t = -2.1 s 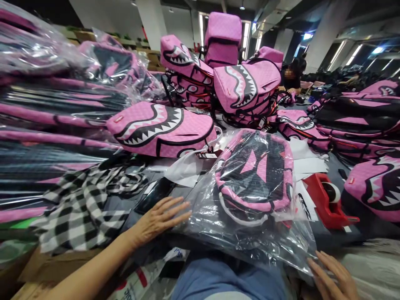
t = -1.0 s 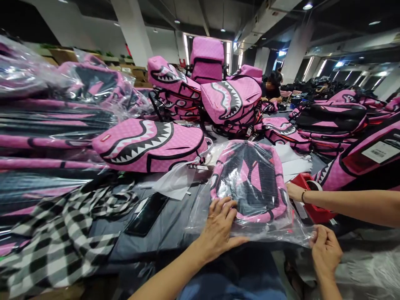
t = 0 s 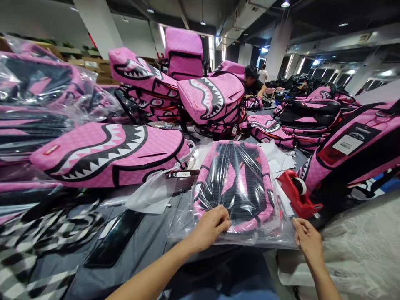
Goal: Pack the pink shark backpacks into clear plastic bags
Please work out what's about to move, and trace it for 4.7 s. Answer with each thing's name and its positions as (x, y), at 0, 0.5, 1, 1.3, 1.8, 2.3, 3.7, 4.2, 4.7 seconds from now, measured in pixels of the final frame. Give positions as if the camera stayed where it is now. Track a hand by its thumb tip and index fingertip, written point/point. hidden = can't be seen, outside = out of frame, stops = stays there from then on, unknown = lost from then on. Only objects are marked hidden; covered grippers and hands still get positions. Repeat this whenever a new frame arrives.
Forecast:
left hand: (229, 222)/(225, 226) (228, 221)/(225, 226) (229, 221)/(225, 225) (230, 221)/(225, 226) (225, 224)/(225, 226) (226, 223)/(226, 225) (205, 212)/(205, 215) stops
right hand: (292, 218)/(292, 222) (317, 199)/(318, 203) (313, 196)/(315, 202) (323, 216)/(326, 224) (263, 234)/(276, 235) (246, 228)/(252, 220) unknown

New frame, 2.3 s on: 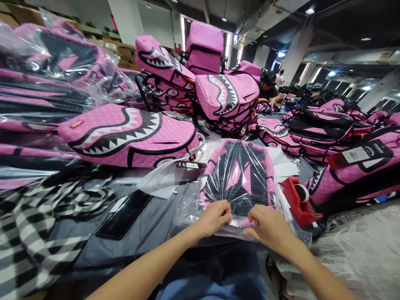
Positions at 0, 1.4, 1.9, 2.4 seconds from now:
left hand: (228, 217)/(227, 220) (209, 204)/(208, 207) stops

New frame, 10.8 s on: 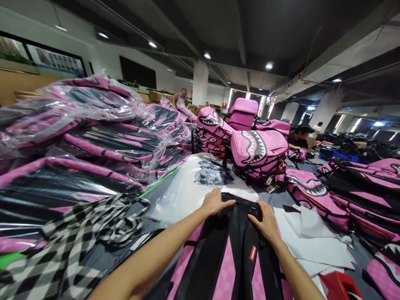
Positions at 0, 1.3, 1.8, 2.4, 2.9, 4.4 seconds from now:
pink shark backpack: (231, 254) (233, 269) (240, 251) (239, 246) (237, 244) (233, 273)
left hand: (236, 204)/(228, 194) (245, 238)/(239, 217) (244, 232)/(242, 220) (245, 235)/(243, 219) (245, 234)/(243, 218) (246, 251)/(250, 252)
right hand: (250, 214)/(254, 203) (257, 217)/(254, 208) (256, 212)/(253, 206) (230, 209)/(230, 207) (233, 203)/(230, 199) (228, 269)/(224, 256)

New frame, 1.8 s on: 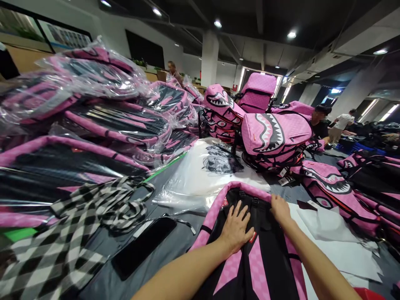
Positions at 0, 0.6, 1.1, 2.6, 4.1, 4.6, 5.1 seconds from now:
pink shark backpack: (249, 248) (248, 244) (246, 241) (241, 276) (250, 233) (246, 233) (242, 234)
clear plastic bag: hidden hidden hidden hidden (200, 177) (208, 175) (252, 159)
left hand: (254, 228)/(252, 214) (255, 232)/(254, 214) (255, 230)/(254, 213) (257, 254)/(261, 253) (251, 267)/(252, 257) unknown
right hand: (268, 207)/(265, 200) (239, 201)/(239, 199) (242, 195)/(239, 189) (235, 267)/(231, 252) (206, 203)/(208, 207) (214, 172)/(217, 174) (262, 152)/(265, 158)

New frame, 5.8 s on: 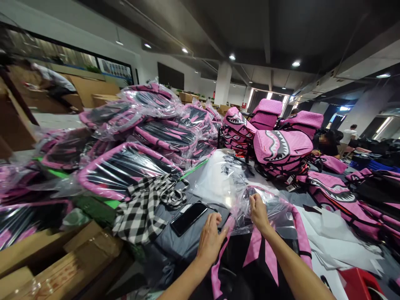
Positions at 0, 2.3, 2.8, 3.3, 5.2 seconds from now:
pink shark backpack: (261, 248) hidden (261, 277) (260, 276) (276, 220)
clear plastic bag: (259, 208) hidden (259, 249) (264, 245) (265, 171)

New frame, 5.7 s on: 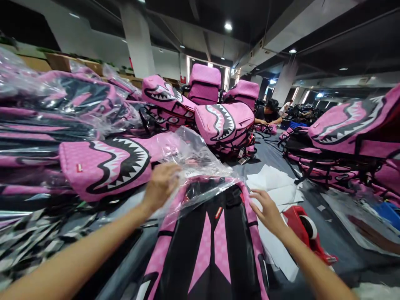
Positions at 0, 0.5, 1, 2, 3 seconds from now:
pink shark backpack: (209, 246) (226, 248) (221, 237) (212, 238) (209, 229)
left hand: (173, 171)/(170, 172) (246, 241)/(244, 220) (244, 242)/(242, 225) (244, 240)/(243, 223) outside
right hand: (246, 198)/(243, 192) (255, 251)/(248, 237) (254, 239)/(248, 230) (255, 232)/(247, 232) (321, 289)/(324, 266)

